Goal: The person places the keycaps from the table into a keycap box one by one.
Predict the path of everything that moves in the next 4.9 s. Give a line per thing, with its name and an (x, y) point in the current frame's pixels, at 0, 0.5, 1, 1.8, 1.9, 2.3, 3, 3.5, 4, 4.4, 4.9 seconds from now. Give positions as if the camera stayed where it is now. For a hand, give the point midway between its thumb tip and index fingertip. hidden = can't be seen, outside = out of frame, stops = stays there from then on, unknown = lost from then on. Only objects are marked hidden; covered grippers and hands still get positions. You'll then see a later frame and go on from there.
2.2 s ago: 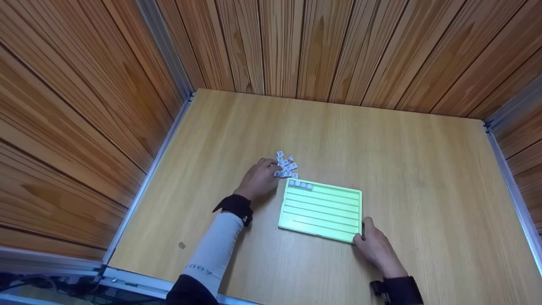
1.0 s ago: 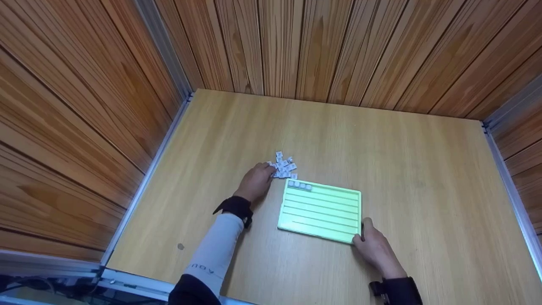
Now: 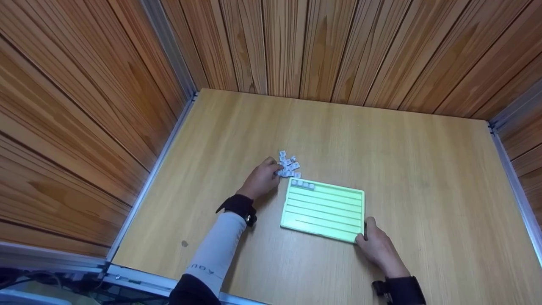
small white keycap: (279, 172) (282, 172) (290, 172) (294, 176) (294, 176) (296, 177) (311, 183) hidden hidden hidden hidden
left hand: (285, 173) (293, 174) (299, 172) (303, 179) (303, 179) (305, 180) (318, 186) (324, 186) stops

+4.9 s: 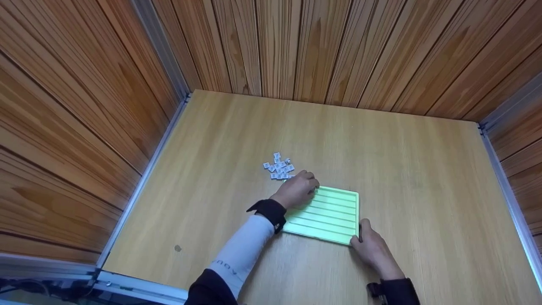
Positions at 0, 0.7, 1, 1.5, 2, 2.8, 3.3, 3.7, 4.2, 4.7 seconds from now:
small white keycap: (266, 165) hidden hidden hidden hidden (274, 167) (280, 170) (291, 172) (308, 180) hidden
left hand: (319, 191) (292, 172) (279, 169) (275, 168) (272, 168) (282, 167) (289, 171) (299, 175) (316, 182) (325, 187)

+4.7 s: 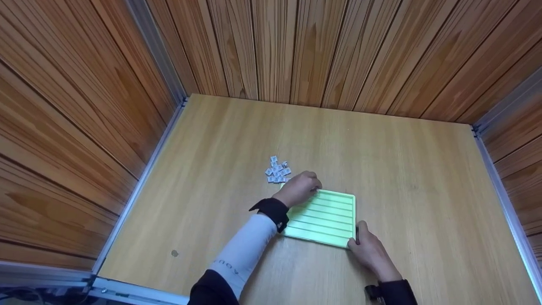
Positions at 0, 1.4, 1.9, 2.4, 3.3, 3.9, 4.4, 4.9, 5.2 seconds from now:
left hand: (322, 190) (323, 196) (322, 195) (320, 193) (308, 186) (287, 178) (272, 174) stops

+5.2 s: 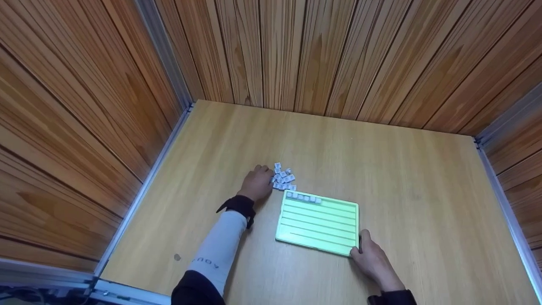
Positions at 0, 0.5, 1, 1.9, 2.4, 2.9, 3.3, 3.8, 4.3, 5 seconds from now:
small white keycap: hidden (276, 178) (282, 180) (305, 193) (316, 195) (327, 199) stops
left hand: (276, 180) (281, 181) (291, 181) (315, 195) (327, 200) stops

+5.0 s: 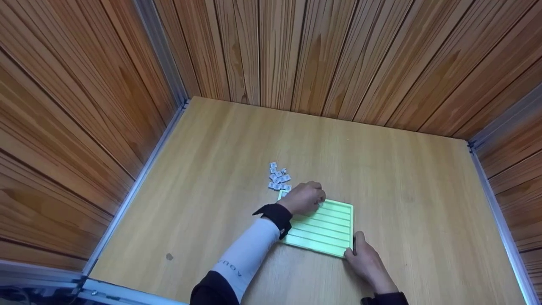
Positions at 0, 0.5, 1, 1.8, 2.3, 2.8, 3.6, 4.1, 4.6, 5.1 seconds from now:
small white keycap: (272, 186) hidden hidden hidden (270, 185) (272, 184) (281, 184) (285, 186) (291, 187) (311, 194)
left hand: (324, 203) (313, 191) (288, 183) (277, 187) (276, 188) (278, 187) (289, 184) (292, 186) (298, 188) (318, 197)

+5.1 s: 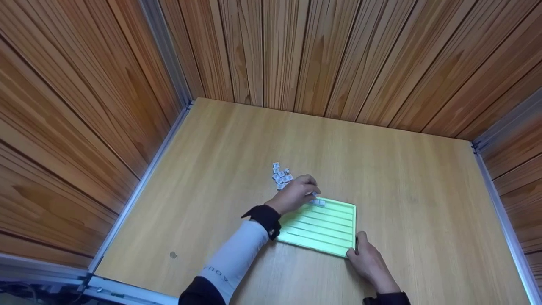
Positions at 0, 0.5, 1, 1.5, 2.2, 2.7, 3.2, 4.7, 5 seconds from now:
small white keycap: (313, 194) (325, 196) hidden hidden hidden (328, 205) stops
left hand: (321, 197) (332, 200) (337, 204) (335, 206) (333, 206) (331, 203) (318, 193) (284, 187) (283, 188)

